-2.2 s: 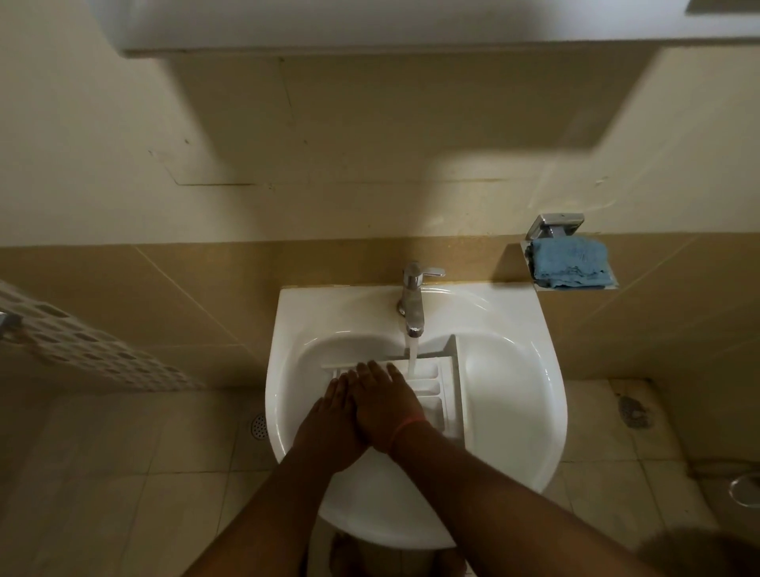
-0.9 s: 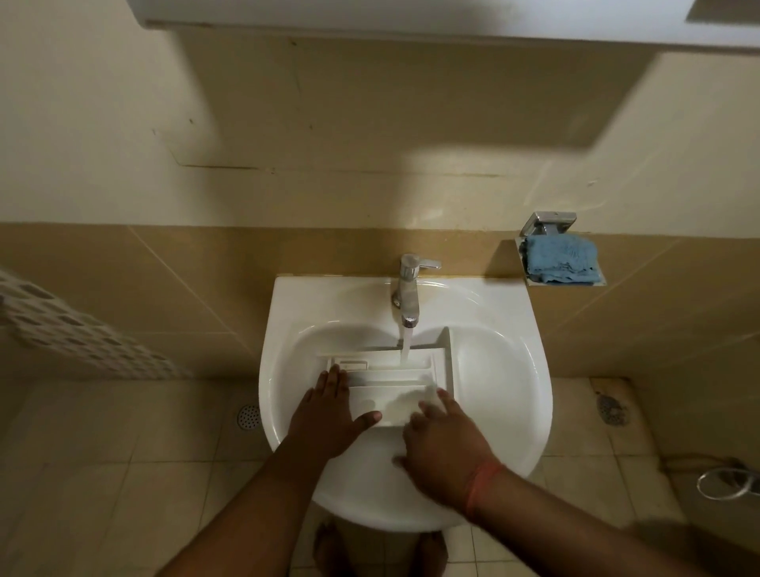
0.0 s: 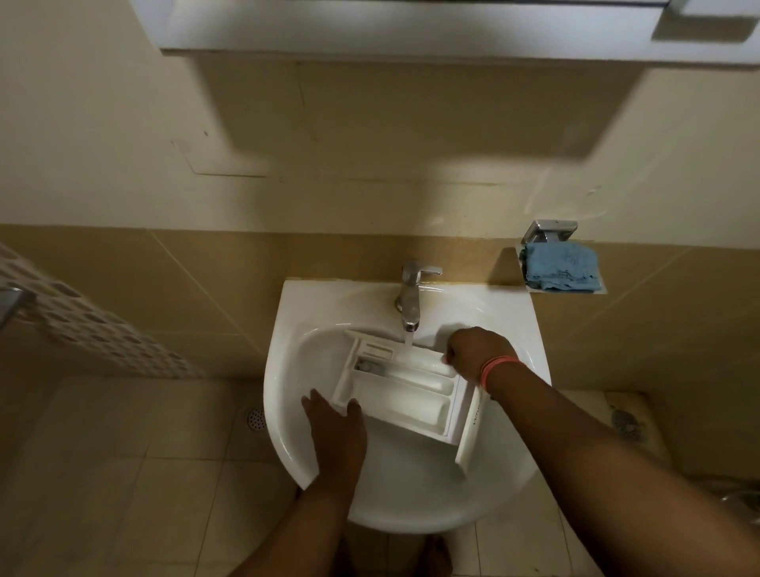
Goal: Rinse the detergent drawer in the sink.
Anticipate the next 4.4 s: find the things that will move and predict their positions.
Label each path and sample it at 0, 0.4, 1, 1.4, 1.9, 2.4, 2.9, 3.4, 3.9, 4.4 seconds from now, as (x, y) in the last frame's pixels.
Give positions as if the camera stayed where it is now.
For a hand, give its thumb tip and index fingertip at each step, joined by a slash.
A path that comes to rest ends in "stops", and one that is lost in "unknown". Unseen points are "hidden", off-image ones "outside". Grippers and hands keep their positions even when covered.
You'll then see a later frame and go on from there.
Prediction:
white plastic detergent drawer: (408, 391) (411, 389) (403, 374) (408, 373) (398, 394) (404, 392) (401, 383) (402, 380) (408, 377) (419, 380)
left hand: (352, 400)/(308, 389) (375, 394)/(363, 374) (384, 393)/(359, 379) (377, 385)/(355, 358) (361, 362)/(353, 346) (376, 349)/(366, 334) (376, 334)/(365, 327) (377, 332)/(363, 321) (373, 336)/(361, 324) (383, 336)/(373, 336)
right hand: (449, 355)/(455, 353) (460, 366)/(468, 377) (447, 332)/(450, 335) (450, 381)/(435, 370) (430, 404)/(415, 386) (424, 376)/(414, 366) (399, 416)/(403, 367) (399, 407)/(409, 356) (432, 389)/(431, 392) (456, 368)/(451, 371)

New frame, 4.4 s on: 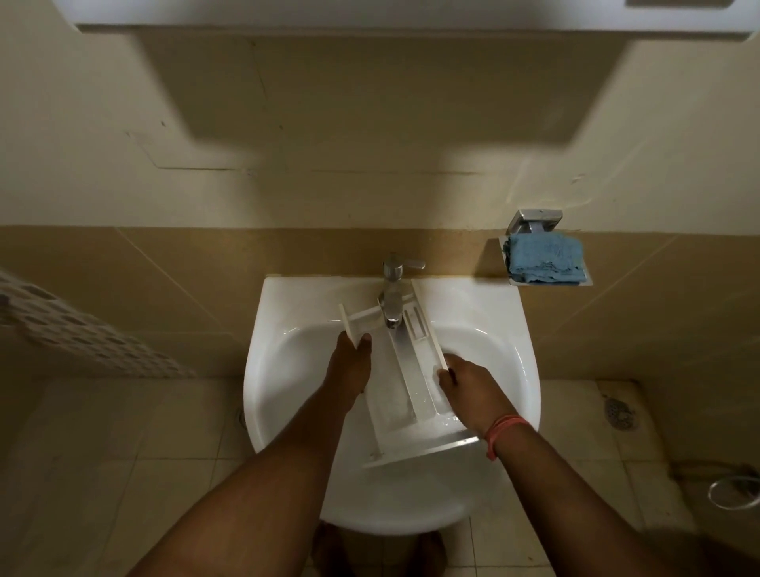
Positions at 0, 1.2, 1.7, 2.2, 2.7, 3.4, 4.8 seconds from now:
white plastic detergent drawer: (403, 378) (419, 398) (427, 380) (441, 388) (439, 399) (433, 403) (405, 408)
left hand: (365, 333)/(356, 333) (406, 341)/(402, 331) (386, 344)/(380, 340) (363, 350)/(369, 345) (389, 327)/(398, 323) (364, 350)/(380, 349) (317, 361)/(339, 381)
right hand: (440, 365)/(435, 368) (444, 413)/(449, 416) (422, 418)/(435, 393) (416, 426)/(450, 396) (412, 432)/(429, 412) (431, 446)/(430, 424) (463, 396)/(470, 388)

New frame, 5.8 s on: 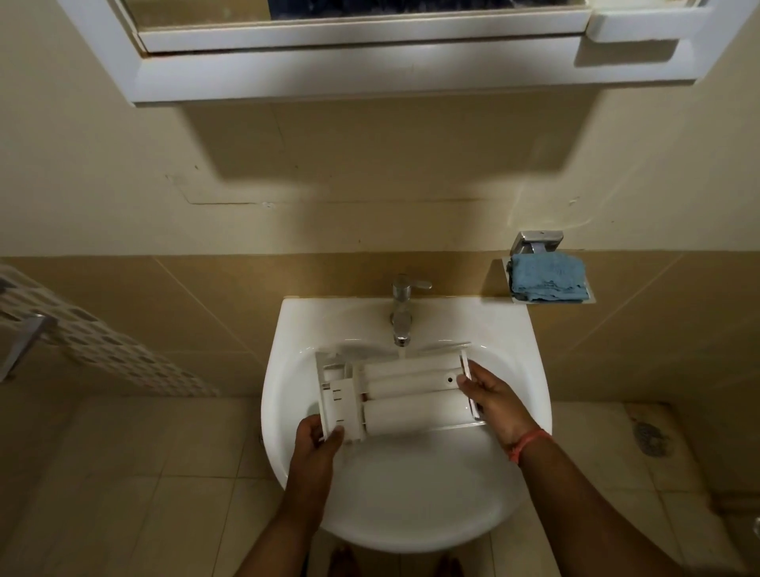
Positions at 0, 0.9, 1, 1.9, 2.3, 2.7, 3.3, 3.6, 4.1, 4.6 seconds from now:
white plastic detergent drawer: (400, 394) (381, 383) (373, 384) (356, 392) (369, 396) (373, 393) (386, 387) (412, 399) (411, 413) (405, 396)
left hand: (341, 427)/(335, 416) (334, 404)/(337, 399) (330, 407)/(331, 403) (299, 408)/(308, 414) (303, 408)/(311, 405) (308, 401)/(316, 401) (323, 396)/(328, 399) (335, 400)/(348, 396) (323, 383)/(342, 389) (347, 422)/(344, 396)
right hand: (458, 377)/(455, 361) (436, 347)/(438, 333) (430, 346)/(432, 332) (426, 343)/(416, 339) (426, 363)/(412, 360) (432, 367)/(422, 359) (452, 369)/(435, 366) (486, 362)/(469, 362) (474, 402)/(472, 383) (470, 401)/(465, 388)

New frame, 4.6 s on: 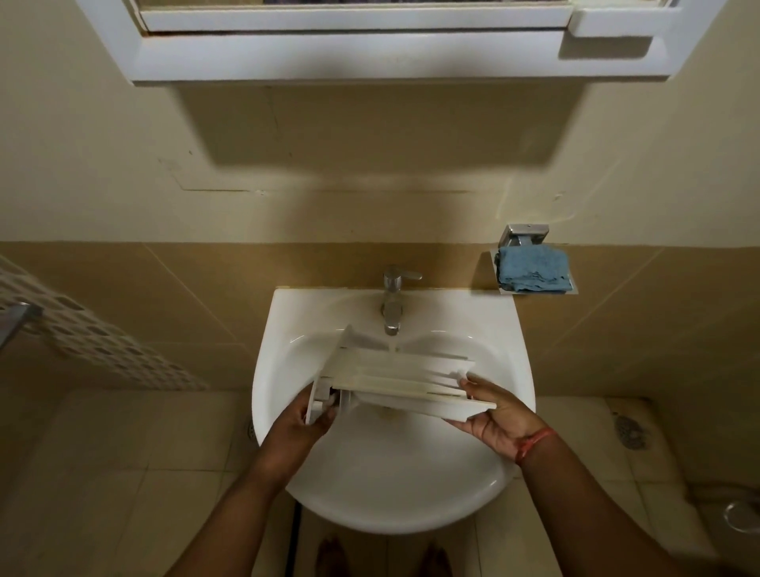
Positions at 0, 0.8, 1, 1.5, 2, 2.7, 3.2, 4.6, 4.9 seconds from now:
white plastic detergent drawer: (394, 383) (398, 380) (388, 377) (390, 379) (385, 378) (382, 378) stops
left hand: (337, 407)/(335, 383) (338, 375)/(333, 350) (328, 377)/(317, 350) (327, 376)/(310, 351) (322, 379)/(308, 350) (311, 378)/(305, 350) (319, 366)/(303, 346) stops
right hand: (458, 388)/(453, 376) (463, 374)/(460, 350) (448, 373)/(447, 350) (463, 374)/(457, 358) (449, 387)/(430, 371) (441, 384)/(428, 374) (441, 376)/(431, 376) (424, 387)/(421, 395) (423, 378)/(430, 392)

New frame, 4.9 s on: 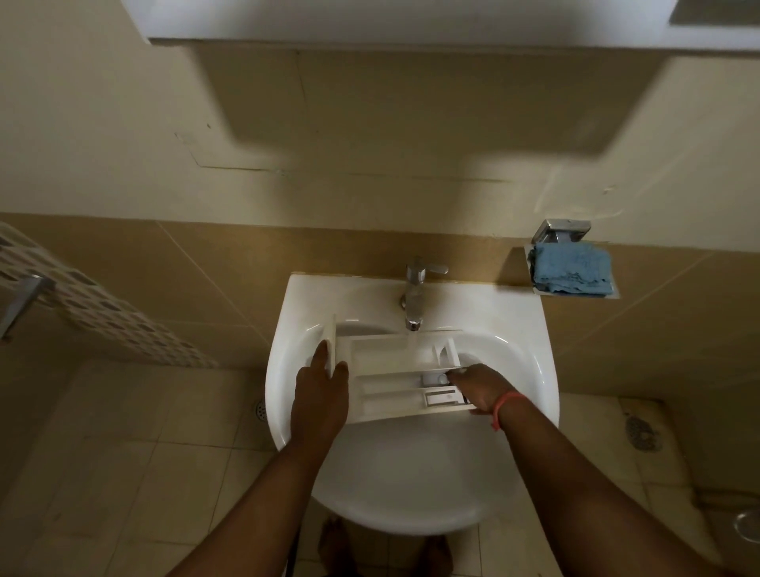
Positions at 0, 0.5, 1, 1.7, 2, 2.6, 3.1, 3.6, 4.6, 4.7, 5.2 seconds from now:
white plastic detergent drawer: (397, 376) (413, 373) (406, 374) (407, 374) (411, 390) (425, 368) (431, 344) (432, 342) (422, 350) (422, 350) (421, 359)
left hand: (339, 360)/(322, 340) (349, 360)/(338, 339) (349, 356)/(339, 338) (355, 350)/(336, 328) (367, 345)/(351, 307) (444, 343)/(464, 286) (329, 296)/(348, 286) (331, 280)/(381, 282) (342, 297)/(381, 296) (342, 299)/(380, 297) (343, 315)/(375, 310)
right hand: (442, 376)/(449, 390) (434, 278)/(443, 253) (414, 297)/(425, 269) (421, 380)/(416, 360) (435, 379)/(430, 346) (451, 338)/(444, 312) (471, 330)/(465, 307) (459, 341)/(459, 300) (491, 307)/(464, 298) (489, 308)/(462, 298) (484, 318)/(458, 310)

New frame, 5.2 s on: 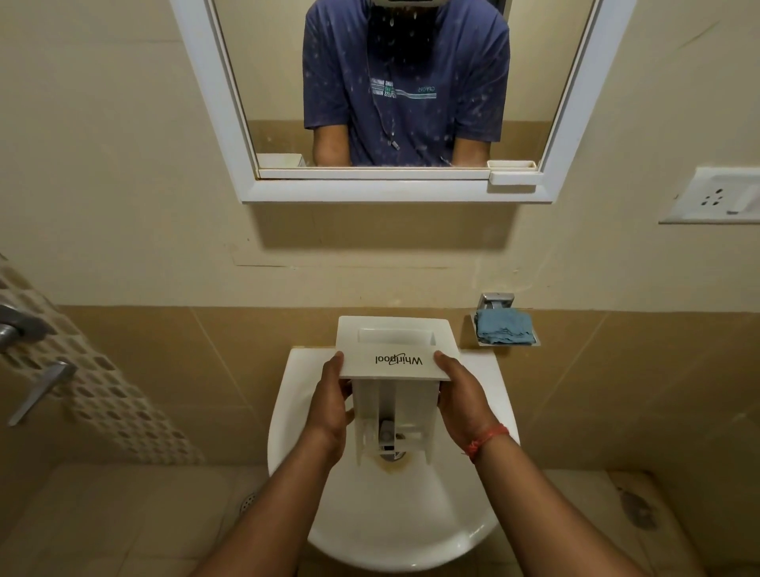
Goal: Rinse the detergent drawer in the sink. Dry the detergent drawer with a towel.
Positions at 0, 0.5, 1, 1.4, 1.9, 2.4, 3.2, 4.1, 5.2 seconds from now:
white plastic detergent drawer: (395, 388) (399, 382) (398, 386) (409, 419) (400, 422) (403, 409) (415, 400) (346, 455) outside
blue folded towel: (503, 326) (503, 326) (503, 326) (503, 326) (503, 326) (494, 324) (497, 327) (385, 373) outside
left hand: (339, 356)/(361, 355) (344, 353)/(365, 353) (334, 357)/(353, 357) (403, 406)/(368, 346) (340, 384)/(339, 362) (337, 384)/(339, 371) (345, 388)/(348, 374) (267, 451)/(269, 442) unknown
right hand: (436, 354)/(420, 352) (439, 355)/(424, 351) (438, 352)/(422, 353) (384, 346)/(384, 353) (355, 348)/(368, 348) (508, 311)/(516, 307) (498, 321)/(509, 317) (386, 364)/(390, 360) outside

